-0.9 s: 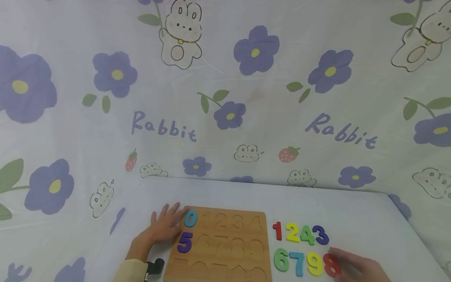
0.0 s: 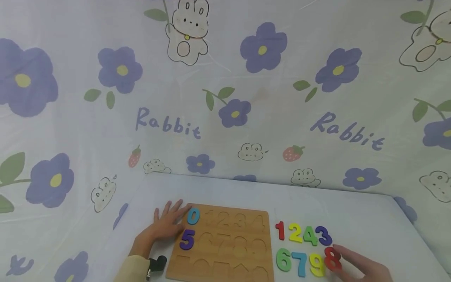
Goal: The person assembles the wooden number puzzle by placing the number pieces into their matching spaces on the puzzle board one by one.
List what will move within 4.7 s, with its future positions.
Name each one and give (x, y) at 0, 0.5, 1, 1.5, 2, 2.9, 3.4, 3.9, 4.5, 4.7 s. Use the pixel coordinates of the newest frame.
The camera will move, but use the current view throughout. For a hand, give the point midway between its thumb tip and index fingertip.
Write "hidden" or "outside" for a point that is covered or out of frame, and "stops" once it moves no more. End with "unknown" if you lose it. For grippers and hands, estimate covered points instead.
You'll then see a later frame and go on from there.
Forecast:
red number 8 piece: (333, 259) (304, 240) (276, 229) (253, 227) (242, 238) (240, 246) stops
right hand: (323, 249) (299, 232) (275, 219) (252, 218) (243, 228) (239, 236) (257, 232) (292, 241) (309, 250) (310, 252)

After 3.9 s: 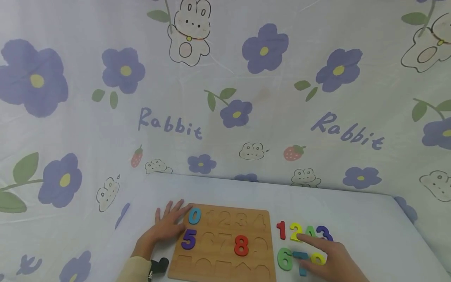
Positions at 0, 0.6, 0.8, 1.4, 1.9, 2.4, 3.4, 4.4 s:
yellow number 9 piece: (319, 261) (319, 261) (319, 261) (319, 264) (319, 262) (320, 258) (316, 246) (283, 228)
right hand: (293, 240) (310, 249) (311, 250) (309, 254) (309, 253) (311, 247) (309, 236) (279, 220)

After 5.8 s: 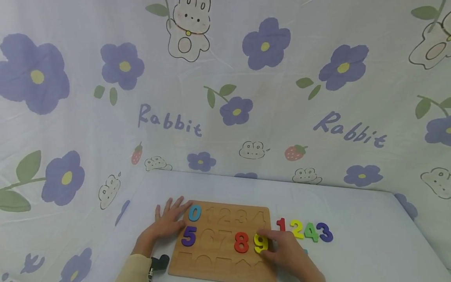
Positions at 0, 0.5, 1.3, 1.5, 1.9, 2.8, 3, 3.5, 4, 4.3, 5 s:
light blue number 7 piece: (302, 260) (302, 260) (302, 260) (302, 260) (302, 260) (301, 260) (301, 260) (300, 257) (296, 243) (282, 232) (258, 225)
right hand: (258, 234) (258, 233) (280, 234) (286, 238) (294, 245) (296, 248) (297, 249) (297, 247) (293, 234) (281, 224) (260, 218)

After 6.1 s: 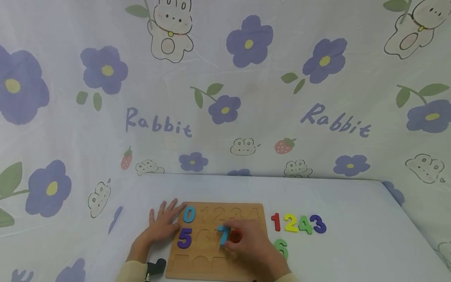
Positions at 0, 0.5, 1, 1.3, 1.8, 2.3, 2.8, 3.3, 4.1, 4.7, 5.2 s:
green number 6 piece: (281, 249) (281, 249) (281, 249) (281, 249) (281, 249) (281, 249) (281, 249) (281, 250) (283, 249) (279, 236) (258, 227)
right hand: (225, 227) (221, 230) (227, 226) (240, 223) (273, 229) (286, 234) (281, 237) (279, 239) (280, 239) (277, 226) (259, 218)

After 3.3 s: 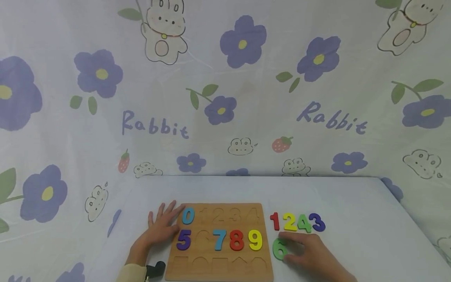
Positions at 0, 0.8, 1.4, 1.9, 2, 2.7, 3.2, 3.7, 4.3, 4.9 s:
green number 6 piece: (280, 249) (281, 248) (277, 236) (256, 226) (252, 225) (221, 224) (207, 230) (202, 237) stops
right hand: (278, 238) (279, 238) (275, 225) (257, 217) (253, 216) (226, 215) (211, 222) (206, 228) (205, 232) (225, 224)

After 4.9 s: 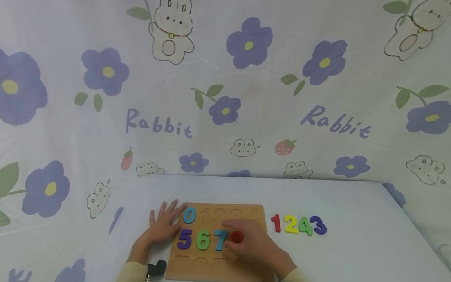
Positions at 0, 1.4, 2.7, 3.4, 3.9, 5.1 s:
dark purple number 3 piece: (319, 225) (319, 225) (319, 224) (320, 221) (307, 212) (249, 196)
right hand: (226, 225) (326, 221) (312, 216) (312, 214) (301, 206) (249, 191)

